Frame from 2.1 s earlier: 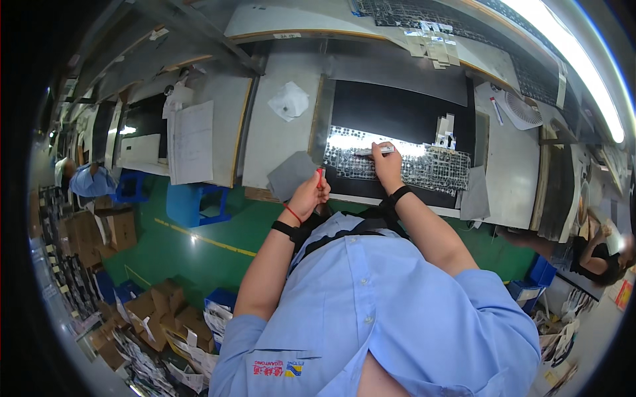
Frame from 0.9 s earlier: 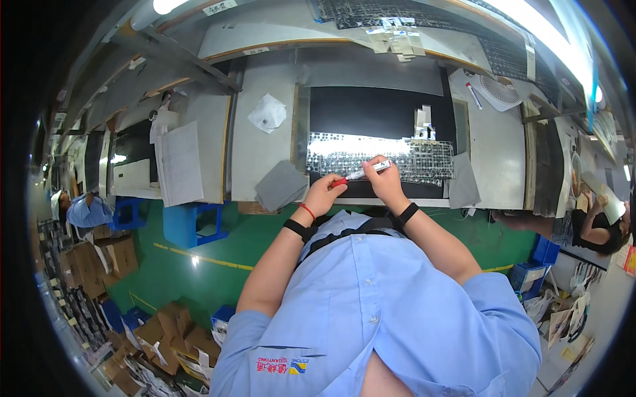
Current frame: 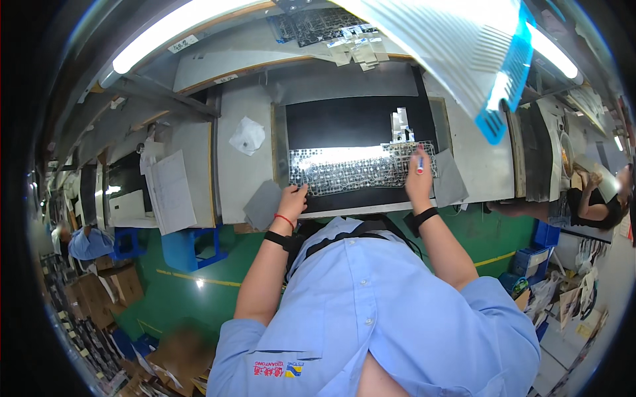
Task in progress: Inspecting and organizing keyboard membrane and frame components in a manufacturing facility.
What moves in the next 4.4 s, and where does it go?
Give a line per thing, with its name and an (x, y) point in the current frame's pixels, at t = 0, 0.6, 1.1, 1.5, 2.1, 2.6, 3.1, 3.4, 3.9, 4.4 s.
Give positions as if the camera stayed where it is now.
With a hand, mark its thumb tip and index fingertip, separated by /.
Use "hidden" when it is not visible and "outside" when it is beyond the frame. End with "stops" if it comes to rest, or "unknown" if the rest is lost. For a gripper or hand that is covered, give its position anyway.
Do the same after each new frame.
white marker with red tip: (420, 162) (450, 165) (449, 167) (442, 167) (425, 176) (424, 177) (426, 176) (437, 171) (450, 165) (454, 166)
red marker cap: (419, 148) (452, 153) (447, 149) (440, 149) (432, 164) (430, 163) (433, 162) (437, 155) (440, 144) (442, 146)
keyboard membrane sheet: (362, 167) (347, 152) (260, 88) (216, 63) (229, 65) stops
left hand: (302, 184)/(303, 188) (264, 168)/(269, 170) (207, 157)/(213, 160) (189, 123)/(196, 122) (292, 176)/(285, 171) (289, 177)/(286, 174) (289, 175)/(288, 173) (277, 174)/(278, 171) (269, 172)/(271, 167) (263, 170)/(264, 164)
right hand: (411, 158)/(418, 151) (442, 159)/(448, 153) (442, 160)/(445, 155) (434, 161)/(438, 154) (417, 177)/(425, 167) (415, 177)/(423, 167) (417, 176)/(426, 166) (428, 168)/(436, 160) (439, 160)/(445, 150) (443, 158)/(446, 150)

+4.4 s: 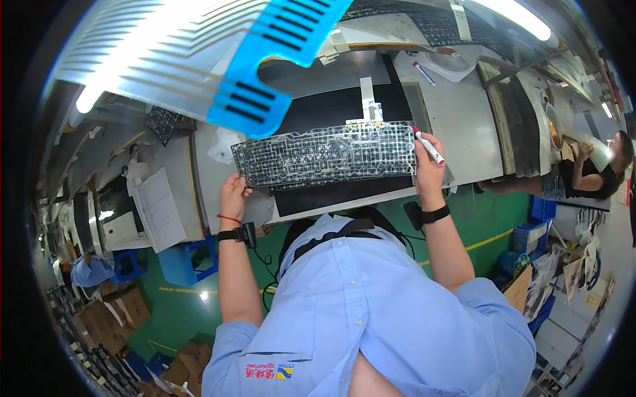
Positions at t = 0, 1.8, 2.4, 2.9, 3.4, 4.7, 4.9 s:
white marker with red tip: (431, 150) (412, 166) (415, 165) (418, 162) (428, 155) (428, 153) (423, 154)
red marker cap: (416, 131) (415, 153) (417, 152) (417, 148) (416, 140) (415, 135) (417, 140)
keyboard membrane sheet: hidden (335, 163) (335, 163) (329, 161) (332, 153) (157, 108) (162, 121)
left hand: (242, 178)/(243, 172) (263, 175)/(265, 174) (266, 178)/(263, 173) (253, 175)/(253, 171) (250, 175)/(250, 171) (154, 150)/(158, 148) (212, 154)/(218, 162)
right hand: (419, 143)/(421, 135) (404, 166)/(410, 157) (406, 164)/(412, 156) (410, 160)/(414, 153) (420, 148)/(417, 141) (423, 148)/(421, 141) (417, 151)/(419, 145)

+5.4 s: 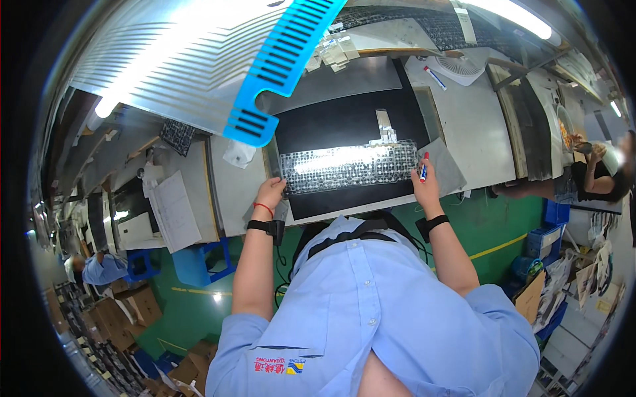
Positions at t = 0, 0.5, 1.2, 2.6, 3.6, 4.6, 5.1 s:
keyboard membrane sheet: (349, 167) (350, 167) (335, 166) (192, 119) (192, 119) hidden hidden
keyboard membrane sheet: hidden hidden hidden (351, 168) (330, 164) (178, 143) (178, 143)
left hand: (285, 180)/(280, 179) (290, 181)/(280, 177) (257, 175)/(258, 171) (245, 171)/(252, 170) (253, 171)/(252, 171) (266, 173)/(268, 172) (283, 179)/(283, 180)

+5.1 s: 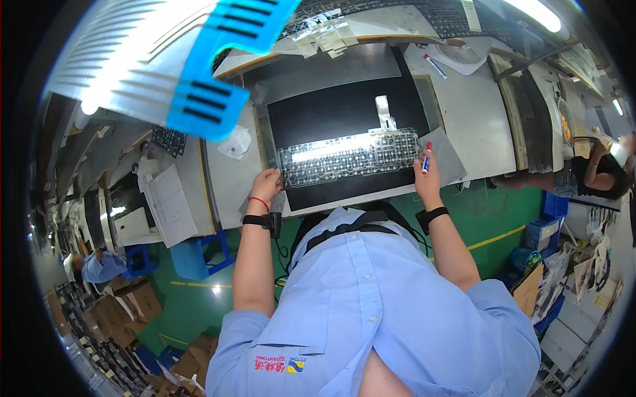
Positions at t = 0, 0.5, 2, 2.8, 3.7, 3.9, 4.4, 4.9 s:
white marker with red tip: (426, 163) (426, 163) (432, 161) (429, 162) (428, 161) (399, 165) (313, 190) (316, 174)
red marker cap: (429, 148) (429, 148) (434, 146) (431, 147) (424, 144) (392, 161) (303, 211) (284, 215)
keyboard membrane sheet: (350, 158) (347, 156) (176, 124) (190, 95) stops
left hand: (279, 170)/(279, 171) (281, 172)/(277, 168) (172, 146)/(173, 144) (284, 170)/(276, 169) (285, 166)/(287, 167) (288, 168)/(286, 166) (297, 205)/(305, 221) (280, 209)/(288, 227)
right hand: (416, 162)/(424, 152) (416, 162)/(425, 152) (422, 159)/(431, 149) (419, 161)/(427, 152) (421, 158)/(425, 151) (385, 161)/(380, 161) (305, 185)/(309, 194) (310, 166)/(310, 172)

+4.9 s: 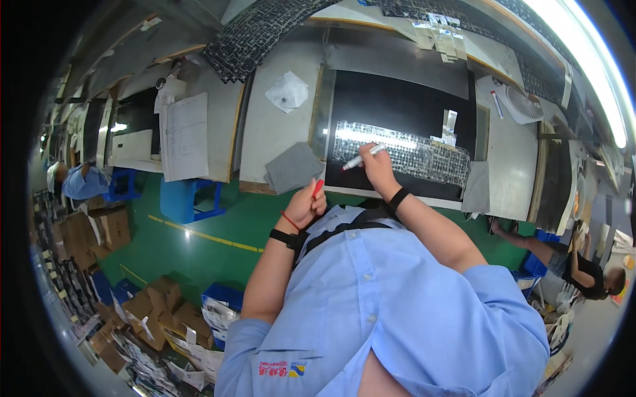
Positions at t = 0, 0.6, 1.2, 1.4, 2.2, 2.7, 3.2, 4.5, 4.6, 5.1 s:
white marker with red tip: (364, 157) (358, 154) (365, 157) (367, 168) (446, 178) (450, 184) (474, 193) (442, 180) (440, 179) (445, 179)
red marker cap: (318, 187) (317, 183) (325, 180) (337, 176) (425, 184) (432, 192) (456, 187) (433, 180) (431, 179) (427, 186)
keyboard membrane sheet: (403, 153) (403, 153) (403, 153) (403, 153) (407, 154) (411, 154) (354, 99) (262, 36) stops
left hand: (316, 179)/(317, 200) (310, 178)/(319, 194) (326, 181)/(326, 188) (340, 183)/(338, 179) (333, 134)/(331, 134) (339, 133)/(336, 143) (288, 93)/(292, 95) (325, 142)/(323, 141) (325, 143)/(321, 142) (333, 144)/(324, 144)
right hand: (361, 147)/(357, 153) (352, 152)/(355, 154) (363, 152)/(363, 156) (365, 163)/(366, 167) (453, 166)/(437, 167) (457, 173)/(451, 178) (486, 190)/(472, 182) (468, 174)/(453, 177) (464, 170)/(451, 175) (453, 169)/(445, 175)

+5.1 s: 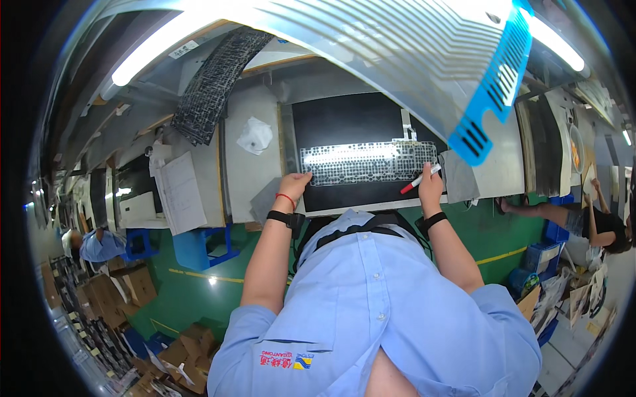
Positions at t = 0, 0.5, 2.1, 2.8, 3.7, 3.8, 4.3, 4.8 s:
white marker with red tip: (423, 177) (416, 182) (433, 182) (437, 171) (431, 171) (439, 163) (442, 183) (442, 183)
red marker cap: (406, 189) (400, 194) (412, 184) (415, 169) (428, 153) (432, 151) hidden hidden
keyboard membrane sheet: (368, 163) (363, 161) (225, 71) hidden (235, 66) stops
stack of keyboard membranes with ribbon tails: (320, 31) (320, 31) (320, 31) hidden (405, 22) (412, 23) (418, 43) (400, 87)
left hand: (309, 172)/(303, 174) (306, 168)/(296, 170) (224, 133)/(197, 134) (288, 145)/(282, 139) (358, 53)/(376, 55) (364, 54)/(381, 56) (395, 105)/(410, 114) (347, 126)/(349, 139)
right hand: (427, 165)/(423, 173) (419, 169)/(416, 175) (441, 171)/(431, 169) (434, 164)/(427, 167) (422, 171)/(427, 164) (420, 159)/(422, 152) (404, 60)/(392, 68) (386, 102)/(378, 93)

